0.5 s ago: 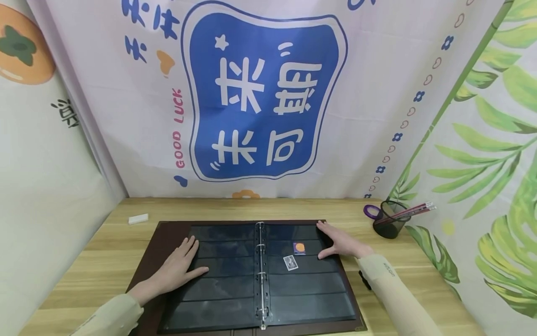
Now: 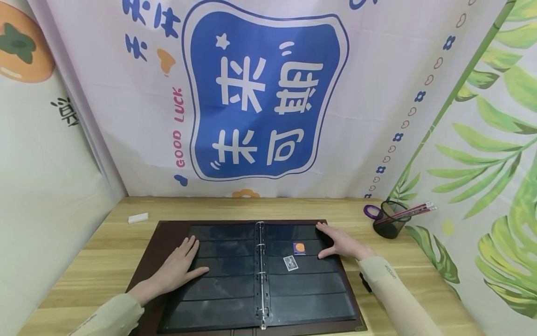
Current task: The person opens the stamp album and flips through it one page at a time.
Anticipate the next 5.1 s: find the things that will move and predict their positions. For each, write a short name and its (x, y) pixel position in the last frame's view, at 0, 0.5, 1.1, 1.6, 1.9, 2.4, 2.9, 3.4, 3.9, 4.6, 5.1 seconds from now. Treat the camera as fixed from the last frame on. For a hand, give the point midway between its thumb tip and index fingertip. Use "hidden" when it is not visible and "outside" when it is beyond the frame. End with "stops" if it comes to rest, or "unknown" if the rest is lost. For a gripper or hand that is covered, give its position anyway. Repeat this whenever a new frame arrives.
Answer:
black album page with two stamps: (307, 272) (307, 272) (307, 271) (307, 271) (308, 268) (309, 263) (302, 254) (304, 255) (306, 257) (294, 247) (287, 246)
right hand: (309, 239) (310, 237) (308, 239) (315, 231) (318, 231) (314, 212) (300, 200) (305, 204) (310, 206) (296, 190) (286, 198)

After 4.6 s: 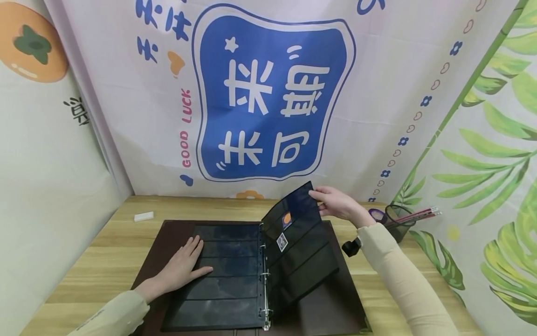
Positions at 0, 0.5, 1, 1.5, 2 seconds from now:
black album page with two stamps: (298, 248) (291, 247) (280, 248) (257, 239) (225, 255)
left hand: (201, 254) (205, 249) (259, 201) (255, 194) (205, 207)
right hand: (300, 192) (291, 200) (275, 208) (267, 214) (297, 235)

